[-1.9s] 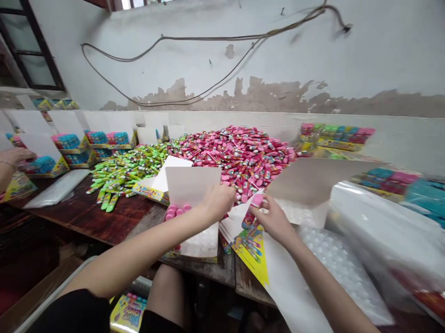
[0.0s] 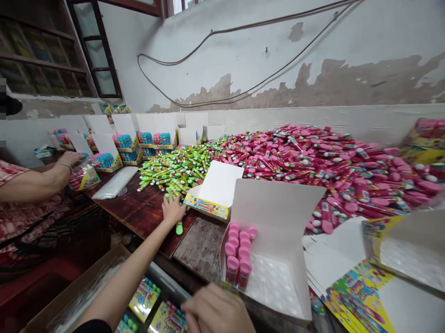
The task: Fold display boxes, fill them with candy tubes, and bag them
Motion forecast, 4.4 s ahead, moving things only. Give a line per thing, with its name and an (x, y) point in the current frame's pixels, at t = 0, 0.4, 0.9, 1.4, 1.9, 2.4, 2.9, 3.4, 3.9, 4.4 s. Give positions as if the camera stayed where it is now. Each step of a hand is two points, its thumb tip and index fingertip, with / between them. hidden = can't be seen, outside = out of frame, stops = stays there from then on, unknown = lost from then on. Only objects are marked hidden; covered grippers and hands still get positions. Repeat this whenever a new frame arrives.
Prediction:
green candy tube: (179, 225) (193, 238) (190, 236) (190, 229) (264, 278) (259, 283) (255, 279) stops
green candy tube: hidden (203, 244) (203, 240) (217, 274) (279, 278) (269, 287) stops
green candy tube: hidden hidden hidden hidden (181, 226) (181, 226) (178, 217) (178, 220) (277, 239) (268, 242)
green candy tube: hidden hidden hidden hidden (191, 238) (191, 238) (191, 238) (177, 260) (294, 254) (267, 247)
left hand: (185, 202)/(180, 194) (194, 217)/(192, 211) (188, 220)/(188, 219) (197, 225)/(199, 223) (267, 293)/(261, 268) (261, 295)/(253, 273) (190, 213)/(186, 207) (181, 223)/(183, 214) (274, 242)/(277, 236) unknown
right hand: (194, 308)/(187, 313) (190, 267)/(190, 246) (205, 266)/(203, 247) (246, 299)/(224, 283) (295, 271)/(279, 260) (278, 280)/(266, 273) (214, 297)/(200, 269) (191, 272)/(190, 261) (285, 245)/(293, 251) (258, 241)/(270, 247)

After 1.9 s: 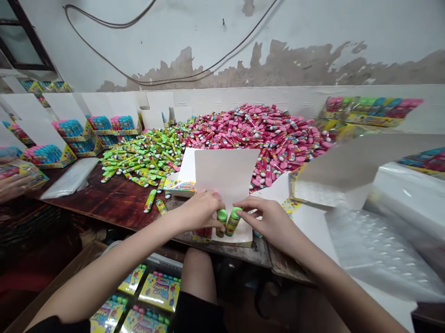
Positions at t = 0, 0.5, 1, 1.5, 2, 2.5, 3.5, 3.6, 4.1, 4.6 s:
green candy tube: (233, 221) (227, 230) stops
green candy tube: (150, 201) (150, 201) (148, 196) (149, 199) (228, 190) (222, 191) (209, 194) stops
green candy tube: (162, 207) (162, 207) (162, 207) (149, 227) (242, 202) (226, 203) (229, 223) stops
left hand: (223, 231)/(219, 217) (221, 235)/(215, 224) (160, 191)/(156, 187) (153, 202)/(155, 194) (227, 196)/(229, 191) unknown
right hand: (239, 210)/(230, 207) (230, 220)/(222, 219) (182, 242)/(169, 227) (162, 233)/(162, 226) (236, 198)/(243, 201) (218, 200)/(229, 203) (243, 224)/(236, 221) (247, 230)/(238, 226) (239, 241)/(239, 234) (238, 230)/(241, 233)

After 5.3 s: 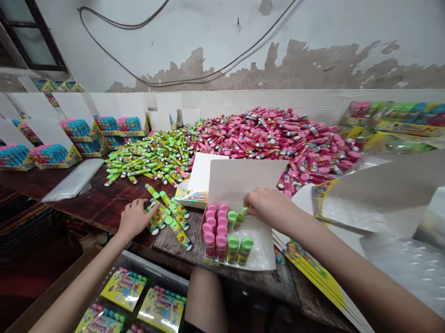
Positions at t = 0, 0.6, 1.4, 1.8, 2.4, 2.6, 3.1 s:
green candy tube: (152, 222) (152, 216) (179, 201) (240, 222) (235, 229) stops
green candy tube: (179, 233) (179, 233) (235, 226) (252, 221) (244, 228) stops
left hand: (157, 204)/(147, 200) (164, 221)/(170, 210) (184, 188)/(185, 185) (238, 219)/(238, 215) (201, 196)/(197, 193) (160, 207)/(153, 201) (162, 203)/(155, 202)
right hand: (250, 211)/(250, 209) (214, 220)/(211, 214) (230, 223)/(225, 223) (257, 213)/(254, 214) (247, 217)/(240, 207) (177, 235)/(171, 220) (164, 235)/(162, 224)

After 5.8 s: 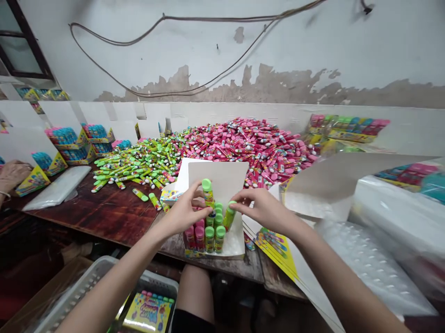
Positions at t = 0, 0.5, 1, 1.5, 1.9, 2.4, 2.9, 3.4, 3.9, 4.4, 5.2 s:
open display box with plastic tray: (217, 209) (217, 209) (217, 209) (217, 209) (217, 209) (217, 209) (215, 209) (206, 212) (228, 213) (374, 243) outside
green candy tube: (208, 196) (217, 210) (218, 222) (219, 217) (218, 218) hidden hidden hidden hidden hidden hidden
green candy tube: (229, 216) (221, 211) (218, 215) (220, 216) (220, 214) hidden hidden hidden hidden hidden hidden
left hand: (215, 207)/(211, 184) (215, 216)/(213, 209) (215, 219)/(212, 215) (208, 222)/(203, 220) (205, 223)/(203, 224) (195, 214)/(182, 189) (205, 234)/(183, 203) (197, 250)/(189, 223) unknown
right hand: (231, 204)/(230, 207) (221, 214)/(220, 214) (219, 220)/(217, 217) (218, 222)/(216, 219) (218, 224)/(219, 223) (224, 221)/(226, 201) (220, 227)/(228, 205) (242, 237)/(235, 229) (281, 251)/(277, 238) unknown

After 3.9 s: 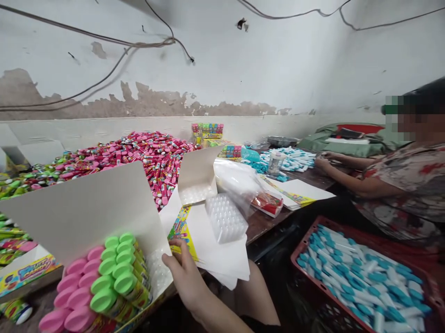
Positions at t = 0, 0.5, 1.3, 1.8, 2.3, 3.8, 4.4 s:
open display box with plastic tray: (101, 254) (204, 211) (286, 204) (275, 205) (264, 207) (264, 207) hidden
open display box with plastic tray: (198, 179) (198, 179) (198, 179) (197, 179) (149, 163) (112, 249) (93, 252)
pink candy tube: hidden hidden hidden hidden hidden (169, 195) (120, 253)

